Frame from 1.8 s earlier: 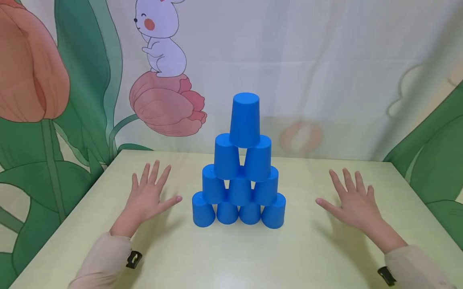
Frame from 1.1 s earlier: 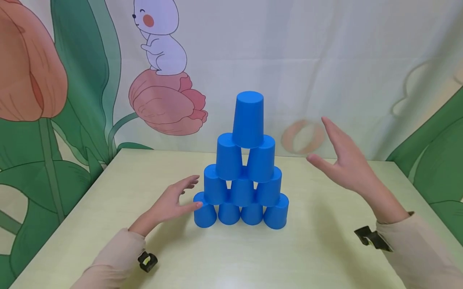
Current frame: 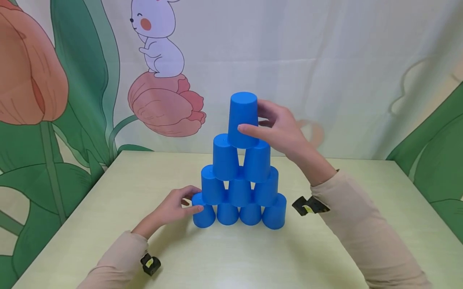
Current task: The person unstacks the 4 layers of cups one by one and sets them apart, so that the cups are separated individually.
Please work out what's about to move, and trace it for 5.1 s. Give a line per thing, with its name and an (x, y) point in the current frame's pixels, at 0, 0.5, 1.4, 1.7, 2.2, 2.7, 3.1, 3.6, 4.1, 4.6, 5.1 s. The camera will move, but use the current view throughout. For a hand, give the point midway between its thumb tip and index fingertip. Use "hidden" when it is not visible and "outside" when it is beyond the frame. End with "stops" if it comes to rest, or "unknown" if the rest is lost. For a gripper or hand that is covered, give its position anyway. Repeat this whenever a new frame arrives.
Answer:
blue plastic cup: (243, 120) (253, 117) (317, 121) (327, 136) (327, 164) (326, 180) (325, 188) (324, 190) (326, 194) stops
right hand: (243, 115) (252, 113) (313, 117) (321, 131) (323, 156) (321, 172) (320, 179) (320, 179) (325, 162) (319, 152) (296, 149)

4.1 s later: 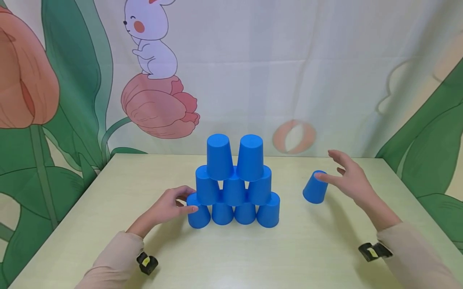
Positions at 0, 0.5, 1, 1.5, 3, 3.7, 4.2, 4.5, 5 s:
blue plastic cup: (250, 157) (250, 157) (250, 157) (250, 157) (275, 157) (315, 158) (338, 164) (349, 166) (353, 173)
right hand: (316, 159) (310, 149) (288, 146) (264, 149) (273, 150) (309, 151) (330, 156) (341, 158) (344, 164)

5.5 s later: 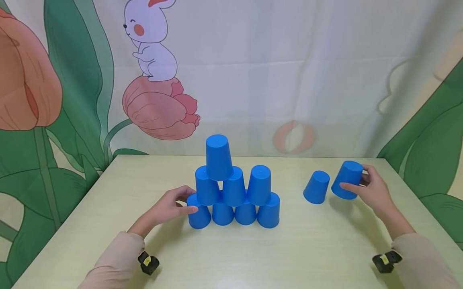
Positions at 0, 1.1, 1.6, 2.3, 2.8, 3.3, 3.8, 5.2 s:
blue plastic cup: (347, 180) (341, 190) stops
right hand: (340, 170) (334, 183) (341, 175) (340, 162) (321, 159) (298, 155) (276, 152) (221, 147)

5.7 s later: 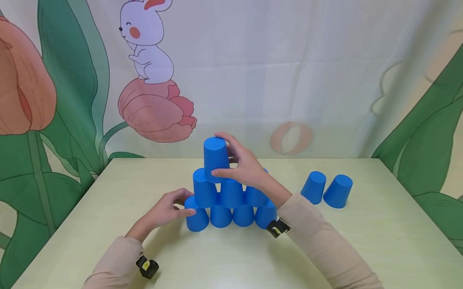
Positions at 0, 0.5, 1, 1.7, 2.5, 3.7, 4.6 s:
blue plastic cup: (216, 160) (221, 159) (229, 161) (246, 161) (276, 167) (318, 173) (354, 167)
right hand: (215, 151) (220, 151) (230, 153) (247, 153) (275, 161) (313, 167) (346, 159)

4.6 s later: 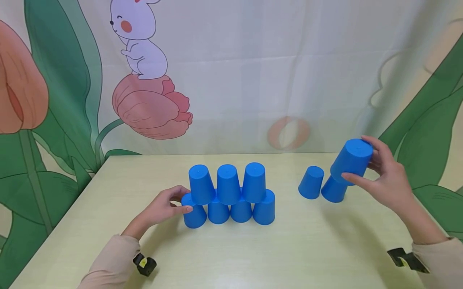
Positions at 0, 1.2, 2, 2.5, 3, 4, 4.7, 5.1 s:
blue plastic cup: (352, 162) (374, 169) (369, 177) (364, 185) stops
right hand: (343, 154) (366, 158) (361, 166) (357, 172) (356, 172) (354, 156) (323, 161) (303, 164)

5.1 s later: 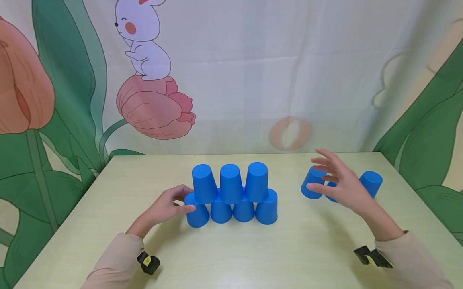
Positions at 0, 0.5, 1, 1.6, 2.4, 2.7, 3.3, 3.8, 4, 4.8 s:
blue plastic cup: (256, 182) (256, 182) (256, 182) (256, 182) (257, 182) (258, 183) (269, 185) (280, 187) (285, 187) (307, 190)
right hand: (305, 164) (284, 170) (272, 173) (259, 176) (254, 178) (256, 179) (267, 181) (277, 182) (282, 183) (303, 184)

